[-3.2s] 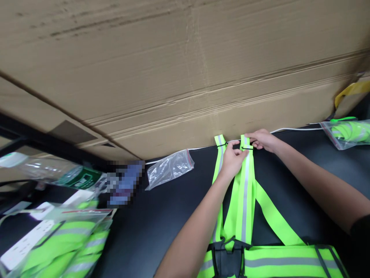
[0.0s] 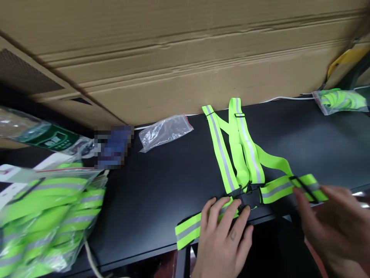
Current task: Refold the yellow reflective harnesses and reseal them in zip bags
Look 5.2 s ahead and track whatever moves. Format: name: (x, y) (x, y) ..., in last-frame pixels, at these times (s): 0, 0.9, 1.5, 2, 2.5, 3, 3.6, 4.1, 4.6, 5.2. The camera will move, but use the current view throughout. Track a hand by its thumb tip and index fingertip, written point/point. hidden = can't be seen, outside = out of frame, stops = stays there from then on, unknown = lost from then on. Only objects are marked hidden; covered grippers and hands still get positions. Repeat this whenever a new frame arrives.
yellow reflective harness: (243, 166) (239, 170) (248, 163) (247, 154) (241, 163) (237, 167) (240, 178) (240, 166) (240, 162) (244, 172)
left hand: (247, 222)/(251, 209) (197, 250)/(187, 219) (263, 199)/(259, 191) (273, 192)/(272, 189) (237, 218)/(250, 203) (241, 223)/(248, 206) (234, 234)/(248, 227) (242, 205)/(246, 195) (233, 182)/(229, 175) (248, 224)/(241, 203)
right hand: (292, 196)/(305, 178) (254, 217)/(240, 206) (249, 225)/(244, 210) (270, 229)/(260, 221) (265, 218)/(261, 199) (249, 231)/(259, 207) (277, 220)/(262, 212) (264, 211)/(258, 197) (251, 178)/(252, 170) (264, 218)/(259, 197)

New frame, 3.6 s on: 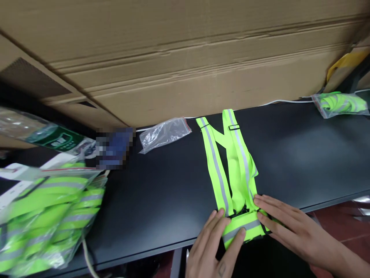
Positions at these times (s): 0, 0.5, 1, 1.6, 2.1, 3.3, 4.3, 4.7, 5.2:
yellow reflective harness: (236, 181) (235, 170) (237, 165) (240, 176) (240, 171) (239, 178) (240, 173) stops
left hand: (228, 239)/(242, 232) (236, 209)/(241, 199) (228, 185)/(226, 178) (242, 229)/(235, 206) (238, 201)/(237, 194) (240, 231)/(236, 204) (224, 177)/(225, 173) (223, 179)/(226, 180) (224, 176)/(223, 164)
right hand: (272, 225)/(257, 217) (258, 215)/(253, 201) (247, 181)/(249, 173) (259, 223)/(253, 202) (257, 195)/(256, 191) (263, 230)/(258, 199) (257, 179)/(256, 180) (262, 192)/(256, 179) (255, 199)/(255, 181)

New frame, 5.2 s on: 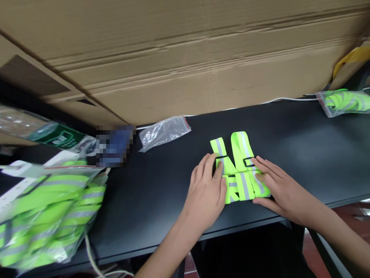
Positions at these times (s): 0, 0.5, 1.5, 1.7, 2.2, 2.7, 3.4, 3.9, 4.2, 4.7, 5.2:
yellow reflective harness: (242, 176) (244, 176) (242, 182) (243, 176) (241, 170) (245, 176) (239, 164) (239, 169) (232, 157) (240, 160) (252, 160)
left hand: (223, 176)/(223, 164) (232, 186)/(241, 172) (232, 206)/(235, 188) (230, 191)/(232, 178) (225, 163)/(225, 164) (237, 187)/(233, 179) (230, 158)/(232, 151) (241, 196)/(233, 174) (246, 190)/(239, 179) (223, 185)/(223, 194) (190, 135)/(174, 115)
right hand: (255, 200)/(255, 182) (255, 200)/(256, 181) (257, 203)/(253, 188) (256, 192)/(252, 180) (251, 168)/(252, 164) (254, 189)/(252, 177) (237, 167)/(237, 149) (235, 175)/(225, 152) (226, 168)/(225, 156) (240, 172)/(231, 164) (249, 173)/(238, 166)

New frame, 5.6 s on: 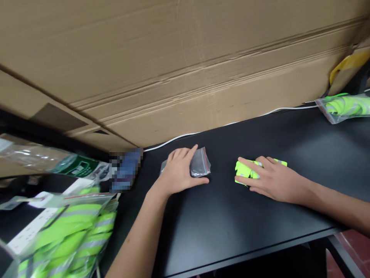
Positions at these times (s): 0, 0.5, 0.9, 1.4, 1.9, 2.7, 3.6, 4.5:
yellow reflective harness: (254, 170) (255, 169) (257, 166) (249, 176) (247, 182) (239, 181) (238, 179) (230, 172)
clear zip bag with red seal: (190, 164) (202, 172) (208, 175) (215, 181) (207, 188) (204, 189) (207, 178) (199, 179)
left hand: (209, 178)/(199, 146) (218, 188)/(213, 151) (227, 191)/(221, 152) (241, 200)/(234, 161) (252, 199)/(240, 165) (245, 205)/(228, 161) (253, 195)/(232, 150) (229, 180)/(229, 163)
right hand: (253, 185)/(237, 178) (257, 179)/(239, 176) (258, 176)/(240, 172) (247, 189)/(235, 179) (258, 187)/(242, 184) (245, 169)/(245, 163) (240, 172)/(243, 169) (228, 159)/(229, 158)

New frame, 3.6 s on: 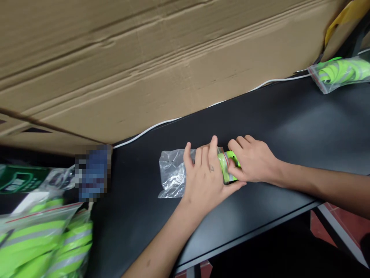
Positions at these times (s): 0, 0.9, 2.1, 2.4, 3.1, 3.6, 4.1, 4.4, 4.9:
yellow reflective harness: (229, 166) (219, 160) (211, 160) (206, 168) (206, 168) (206, 169) (207, 175) (208, 175) (210, 176)
clear zip bag with red seal: (191, 171) (183, 174) (199, 168) (203, 178) (202, 185) (201, 188) (203, 195) stops
left hand: (246, 180)/(219, 135) (219, 168)/(217, 150) (208, 177)/(209, 163) (214, 184)/(209, 178) (213, 181)/(214, 164) (214, 179)/(211, 153) (211, 177)/(211, 151) (204, 168)/(200, 131) (229, 198)/(216, 146)
right hand: (231, 158)/(233, 154) (214, 147)/(216, 144) (204, 171)/(216, 151) (203, 178)/(210, 159) (219, 176)/(209, 147) (223, 175)/(207, 160) (229, 181)/(219, 182) (227, 183)/(216, 186) (217, 183)/(215, 186)

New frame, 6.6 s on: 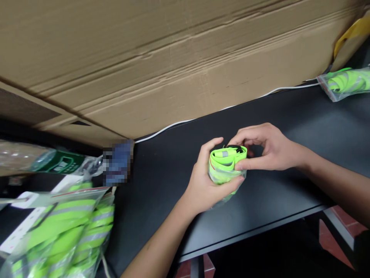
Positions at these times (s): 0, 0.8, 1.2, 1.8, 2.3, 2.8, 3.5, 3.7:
yellow reflective harness: (227, 167) (213, 155) (218, 162) (215, 163) (224, 176) (222, 181) (222, 135) (220, 116)
clear zip bag with red seal: (224, 182) (222, 169) (220, 163) (218, 164) (228, 176) (224, 176) (224, 130) (224, 109)
left hand: (243, 179)/(226, 140) (234, 175)/(243, 155) (217, 165)/(228, 150) (234, 168)/(235, 149) (241, 181)/(243, 162) (235, 173)/(230, 158) (204, 104)/(211, 100) (201, 74)/(211, 74)
right hand: (237, 173)/(230, 154) (236, 169)/(233, 166) (233, 162)/(230, 161) (234, 156)/(236, 153) (237, 173)/(249, 167) (256, 166)/(246, 173) (242, 87)/(233, 70) (251, 74)/(256, 77)

